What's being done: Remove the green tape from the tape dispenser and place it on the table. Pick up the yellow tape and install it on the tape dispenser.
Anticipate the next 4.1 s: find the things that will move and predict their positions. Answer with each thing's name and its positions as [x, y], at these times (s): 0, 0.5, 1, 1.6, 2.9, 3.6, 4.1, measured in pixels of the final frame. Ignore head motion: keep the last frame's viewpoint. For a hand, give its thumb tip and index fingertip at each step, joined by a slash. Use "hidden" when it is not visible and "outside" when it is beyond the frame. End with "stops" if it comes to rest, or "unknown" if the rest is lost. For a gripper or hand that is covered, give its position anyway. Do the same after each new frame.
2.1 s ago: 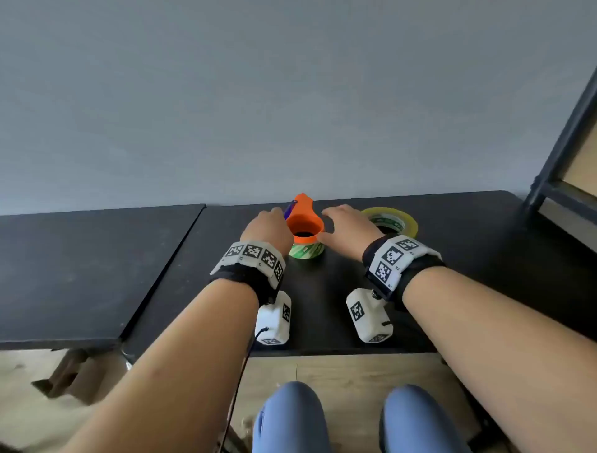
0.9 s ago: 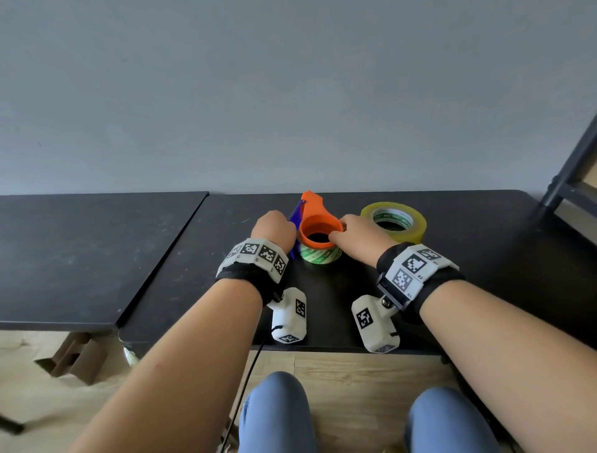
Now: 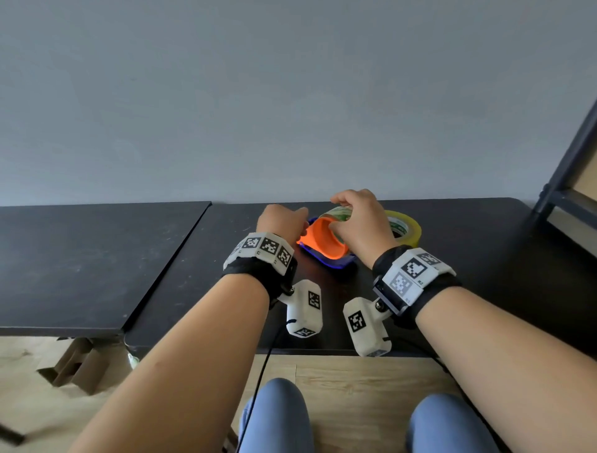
orange and blue tape dispenser: [324, 242] [321, 247] [317, 239] [302, 223] [286, 236] [286, 236] [273, 232]
green tape roll: [338, 217] [332, 229] [336, 233] [338, 230] [440, 250] [463, 250] [463, 250]
yellow tape roll: [399, 229] [399, 229] [399, 229] [399, 229] [399, 229] [392, 232] [385, 237]
left hand: [304, 213]/[309, 232] [311, 223]/[308, 233] [314, 224]/[313, 227] [283, 232]/[286, 234] [364, 240]/[363, 229] [339, 233]/[340, 227] [312, 233]/[312, 228]
right hand: [334, 221]/[332, 198] [321, 234]/[326, 208] [325, 227]/[341, 205] [328, 230]/[338, 205] [447, 246]/[443, 230] [382, 255]/[379, 228] [390, 248]/[379, 243]

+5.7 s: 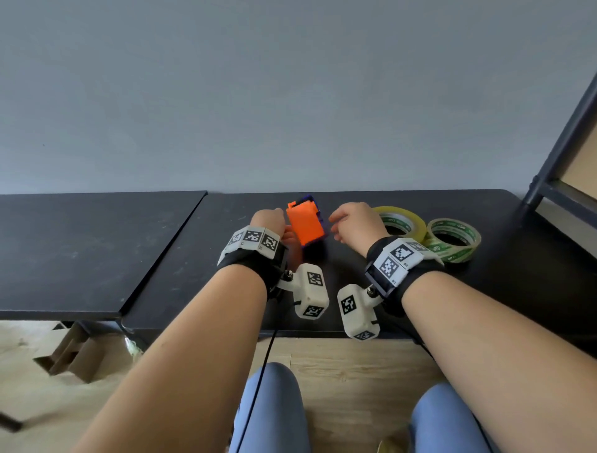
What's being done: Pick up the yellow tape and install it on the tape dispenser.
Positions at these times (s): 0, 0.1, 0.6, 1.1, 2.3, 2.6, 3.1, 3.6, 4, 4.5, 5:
orange and blue tape dispenser: [306, 222] [310, 226] [308, 222] [301, 226] [325, 227] [295, 227] [295, 227] [295, 227] [295, 227] [295, 227] [300, 216]
yellow tape roll: [398, 225] [398, 225] [398, 225] [398, 225] [389, 223] [375, 194] [322, 201] [306, 215] [299, 220] [298, 239] [295, 235]
left hand: [280, 214]/[284, 221] [279, 212]/[284, 226] [293, 207]/[296, 206] [284, 222]/[284, 229] [300, 213]/[306, 199] [335, 194]/[336, 196] [294, 187]/[298, 194] [289, 182]/[282, 204] [286, 205]/[273, 223] [267, 224]/[267, 226] [270, 227]/[272, 224]
right hand: [343, 227]/[325, 226] [337, 227]/[323, 232] [322, 236]/[322, 235] [326, 223]/[320, 222] [383, 225]/[381, 231] [371, 212]/[359, 206] [343, 180]/[345, 171] [323, 204]/[333, 217] [316, 208]/[327, 214] [321, 215]/[324, 218] [290, 251]/[291, 232]

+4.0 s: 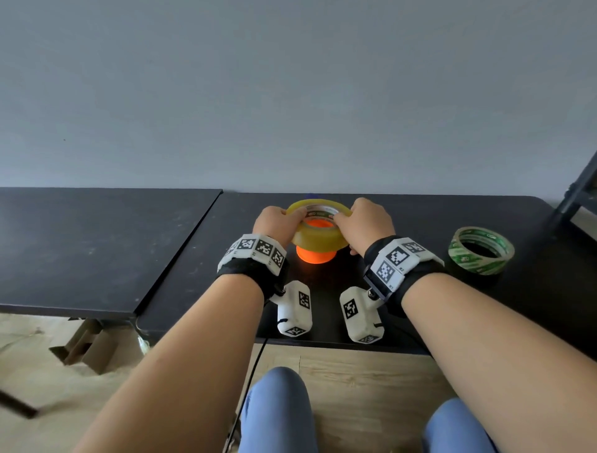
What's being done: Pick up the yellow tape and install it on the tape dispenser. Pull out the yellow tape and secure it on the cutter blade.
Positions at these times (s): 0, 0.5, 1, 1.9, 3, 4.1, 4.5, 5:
orange and blue tape dispenser: [317, 238] [317, 238] [325, 222] [370, 177] [371, 177] [367, 193] stops
yellow tape roll: [319, 224] [316, 243] [314, 240] [360, 201] [369, 192] [367, 194] stops
left hand: [305, 208]/[292, 227] [284, 227]/[284, 229] [287, 230]/[289, 226] [349, 191]/[357, 197] [360, 193]/[364, 190] [363, 179]/[360, 192] [366, 189]/[364, 191] [365, 175]/[360, 192]
right hand: [337, 212]/[348, 219] [341, 220]/[344, 223] [308, 256]/[309, 236] [364, 210]/[354, 205] [373, 187]/[368, 191] [373, 197]/[375, 199] [371, 195]/[366, 197] [369, 198]/[364, 202]

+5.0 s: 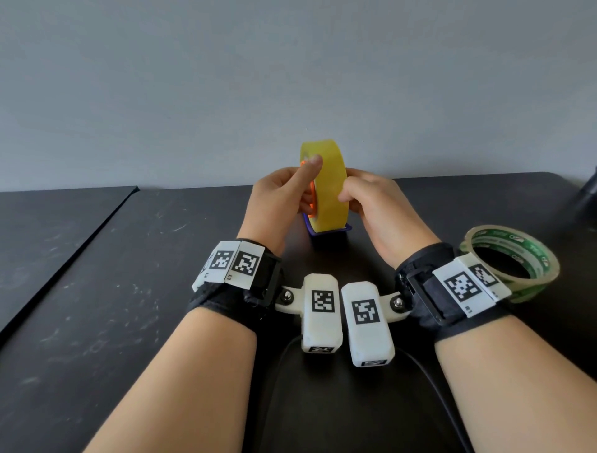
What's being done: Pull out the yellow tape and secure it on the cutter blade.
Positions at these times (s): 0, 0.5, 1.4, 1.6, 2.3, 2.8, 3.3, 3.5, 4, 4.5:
left hand: [325, 155]/[321, 182] [324, 170]/[323, 184] [325, 178]/[324, 187] [321, 170]/[320, 182] [329, 181]/[326, 181] [325, 169]/[322, 180] [325, 183]/[325, 182] [324, 178]/[324, 181] [331, 194]/[329, 184] [319, 174]/[324, 184]
right hand: [334, 193]/[330, 196] [337, 190]/[329, 198] [336, 187]/[334, 198] [336, 190]/[334, 202] [337, 188]/[334, 203] [336, 194]/[337, 203] [340, 191]/[338, 187] [338, 191]/[341, 190] [335, 187]/[333, 179] [334, 194]/[325, 198]

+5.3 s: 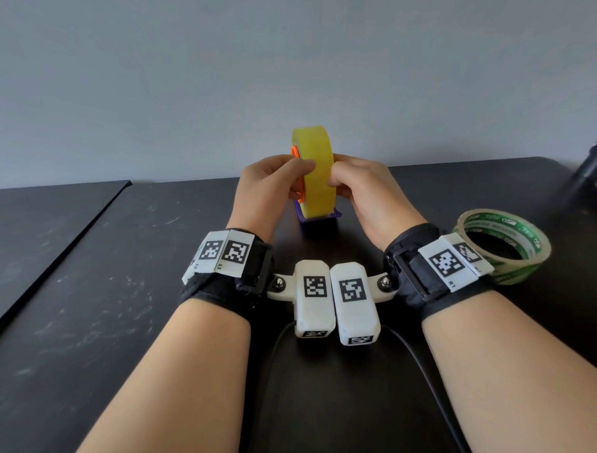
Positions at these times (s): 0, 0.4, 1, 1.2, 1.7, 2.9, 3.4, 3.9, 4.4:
left hand: [311, 161]/[317, 169] [315, 175]/[316, 171] [307, 160]/[311, 171] [312, 159]/[313, 170] [309, 163]/[312, 172] [310, 148]/[302, 179] [299, 144]/[300, 175] [320, 150]/[313, 177] [313, 149]/[309, 171]
right hand: [324, 178]/[325, 189] [325, 166]/[325, 180] [328, 188]/[321, 191] [325, 183]/[325, 192] [320, 178]/[318, 184] [323, 185]/[321, 193] [321, 181]/[309, 184] [327, 139]/[309, 167] [335, 156]/[319, 168]

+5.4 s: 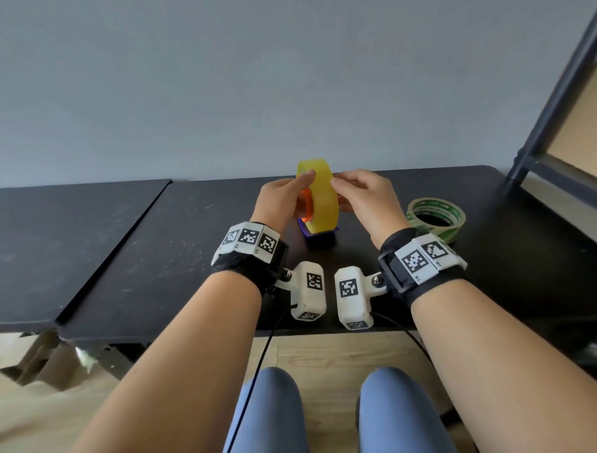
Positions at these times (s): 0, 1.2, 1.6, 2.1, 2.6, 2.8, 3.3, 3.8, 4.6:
orange and blue tape dispenser: [309, 205] [305, 212] [306, 207] [317, 180] [308, 185] [313, 181] [315, 177] [321, 180] [325, 179]
yellow tape roll: [319, 196] [317, 206] [319, 206] [324, 207] [320, 209] [321, 209] [322, 210] [326, 213] [318, 215]
left hand: [316, 170]/[314, 191] [300, 180]/[311, 199] [306, 194]/[314, 198] [317, 217]/[322, 220] [309, 186]/[315, 196] [310, 197]/[317, 199] [336, 211]/[326, 204] [340, 224]/[335, 206] [340, 202]/[315, 184]
right hand: [332, 178]/[330, 177] [330, 190]/[326, 193] [328, 182]/[326, 182] [335, 169]/[331, 170] [328, 171]/[325, 174] [330, 171]/[325, 176] [332, 166]/[326, 169] [340, 152]/[335, 153] [349, 147]/[344, 151]

